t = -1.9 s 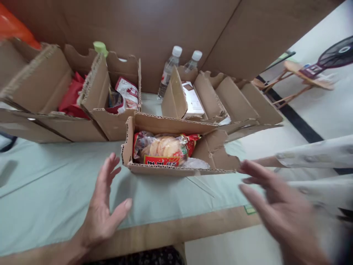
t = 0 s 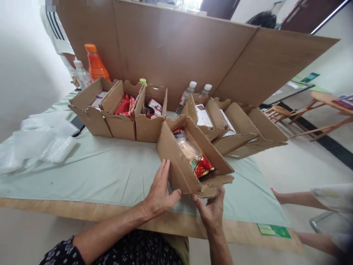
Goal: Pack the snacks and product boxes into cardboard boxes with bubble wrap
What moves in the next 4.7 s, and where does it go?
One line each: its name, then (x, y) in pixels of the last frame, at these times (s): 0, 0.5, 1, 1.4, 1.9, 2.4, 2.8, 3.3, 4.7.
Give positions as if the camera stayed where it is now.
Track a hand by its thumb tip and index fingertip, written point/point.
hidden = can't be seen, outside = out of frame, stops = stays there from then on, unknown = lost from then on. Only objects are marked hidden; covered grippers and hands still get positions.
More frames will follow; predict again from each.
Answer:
cardboard box with rice cracker pack: (190, 158) (187, 144) (178, 124) (174, 110) stops
cardboard box with maroon and white pouch: (151, 113) (151, 113) (151, 113) (151, 113) (152, 112) (184, 177) (185, 163) (183, 143) (183, 143)
bubble wrap sheet: (58, 149) (58, 149) (58, 149) (58, 149) (58, 149) (58, 149) (58, 149) (58, 149) (144, 188)
left hand: (176, 192)/(169, 162) (170, 178)/(169, 150) (163, 161)/(158, 144) (163, 164)/(165, 151) (139, 170)/(143, 166) (130, 185)/(123, 161) (149, 187)/(144, 163) (108, 168)/(108, 156) (112, 178)/(109, 167)
right hand: (193, 192)/(210, 178) (186, 173)/(196, 167) (171, 160)/(171, 146) (170, 148)/(169, 138) (158, 126)/(157, 127) (233, 203)/(242, 181) (195, 189)/(195, 184) (191, 188)/(195, 179) (196, 213)/(198, 203)

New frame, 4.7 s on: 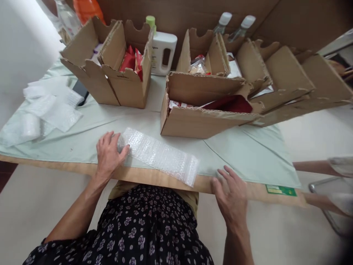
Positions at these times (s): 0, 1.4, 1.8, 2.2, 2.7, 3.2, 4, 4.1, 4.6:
bubble wrap sheet: (160, 155) (137, 142) (137, 140) (137, 138) (139, 146) (138, 148) (143, 152) (139, 158) (145, 171)
left hand: (128, 146)/(124, 136) (131, 166)/(134, 145) (134, 154)/(132, 139) (134, 151)/(128, 134) (132, 167)/(137, 161) (134, 168)/(134, 158) (128, 170)/(130, 165) (134, 172)/(137, 164) (141, 170)/(146, 166)
right hand: (212, 176)/(214, 168) (157, 161)/(156, 151) (155, 168)/(147, 158) (151, 161)/(144, 157) (148, 163)/(143, 157) (148, 167)/(141, 163) (149, 162)/(145, 156) (147, 165)/(143, 159) (156, 167)/(153, 162)

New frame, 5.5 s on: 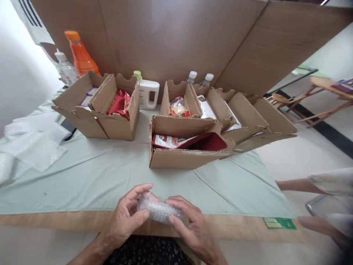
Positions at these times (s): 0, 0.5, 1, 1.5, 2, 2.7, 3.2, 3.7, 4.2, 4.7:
cardboard box with maroon and white pouch: (188, 144) (188, 144) (184, 148) (186, 142) (187, 147) (198, 199) (158, 168) (162, 161) (152, 150) (148, 121)
bubble wrap sheet: (159, 210) (174, 181) (188, 156) (143, 108) stops
left hand: (147, 209)/(151, 187) (151, 180)/(153, 172) (155, 177)/(157, 174) (148, 180)/(150, 173) (166, 164)/(155, 144) (150, 207)/(147, 180) (128, 171)/(118, 152) (145, 189)/(137, 162) (142, 182)/(138, 161) (137, 161)/(130, 148)

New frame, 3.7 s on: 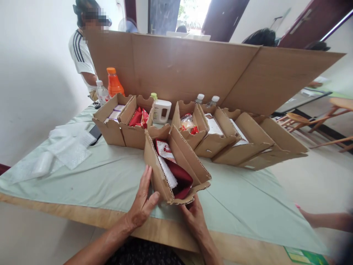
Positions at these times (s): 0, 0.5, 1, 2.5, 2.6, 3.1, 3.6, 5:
cardboard box with maroon and white pouch: (174, 168) (165, 158) (162, 133) (163, 120) stops
cardboard box with red snack bags: (137, 121) (137, 121) (137, 121) (137, 121) (137, 121) (144, 165) (160, 193) (184, 154)
left hand: (157, 192)/(151, 168) (153, 187)/(151, 168) (149, 169)/(143, 156) (126, 187)/(131, 181) (127, 188)/(132, 181) (108, 190)/(100, 176) (132, 203)/(127, 187) (92, 167)/(92, 160)
right hand: (178, 199)/(179, 189) (174, 191)/(172, 182) (171, 180)/(167, 175) (150, 152)/(149, 136) (143, 140)/(142, 123) (170, 185)/(162, 182) (177, 231)/(181, 212) (190, 195)/(201, 185)

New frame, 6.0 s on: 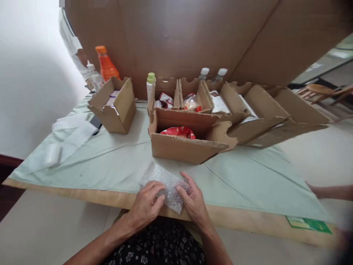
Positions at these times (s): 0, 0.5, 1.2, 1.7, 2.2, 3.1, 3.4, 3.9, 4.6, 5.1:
bubble wrap sheet: (164, 185) (180, 178) (182, 179) (168, 195) (141, 179) (137, 171) (139, 174) (140, 169) (155, 198) (226, 117)
left hand: (167, 198)/(174, 195) (153, 178)/(156, 173) (158, 176)/(162, 171) (143, 176)/(143, 173) (136, 189)/(138, 174) (132, 195)/(134, 186) (129, 181)/(132, 175) (125, 184)/(126, 178) (155, 202)/(156, 198) (156, 174)/(159, 170)
right hand: (179, 184)/(180, 171) (205, 179)/(207, 170) (227, 194)/(224, 186) (189, 198)/(187, 188) (153, 198)/(147, 194) (144, 190)/(138, 189) (144, 182)/(141, 176) (147, 180)/(143, 177) (154, 202)/(155, 193) (230, 122)/(239, 118)

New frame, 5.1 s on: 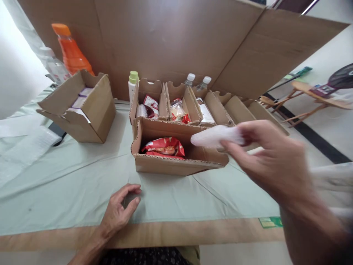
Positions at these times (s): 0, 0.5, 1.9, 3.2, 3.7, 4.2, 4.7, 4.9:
cardboard box with red snack bags: (174, 149) (174, 149) (137, 181) (115, 137) (118, 109) (111, 108) stops
cardboard box with white and purple cartons: (80, 105) (80, 105) (80, 105) (80, 105) (80, 105) (80, 105) (60, 164) (52, 214)
bubble wrap sheet: (218, 136) (188, 151) (166, 180) (166, 180) hidden hidden hidden hidden
left hand: (137, 196)/(140, 190) (139, 195)/(145, 191) (106, 212)/(92, 186) (104, 171)/(104, 156) (105, 134)/(106, 137) (74, 125)/(72, 113) (115, 194)/(119, 194) (21, 226)/outside
right hand: (219, 139)/(228, 135) (183, 150)/(196, 154) (164, 224)/(169, 198) (136, 171)/(133, 156) (137, 172)/(132, 166) (138, 171)/(133, 169) (138, 168)/(135, 166) (146, 174)/(143, 167)

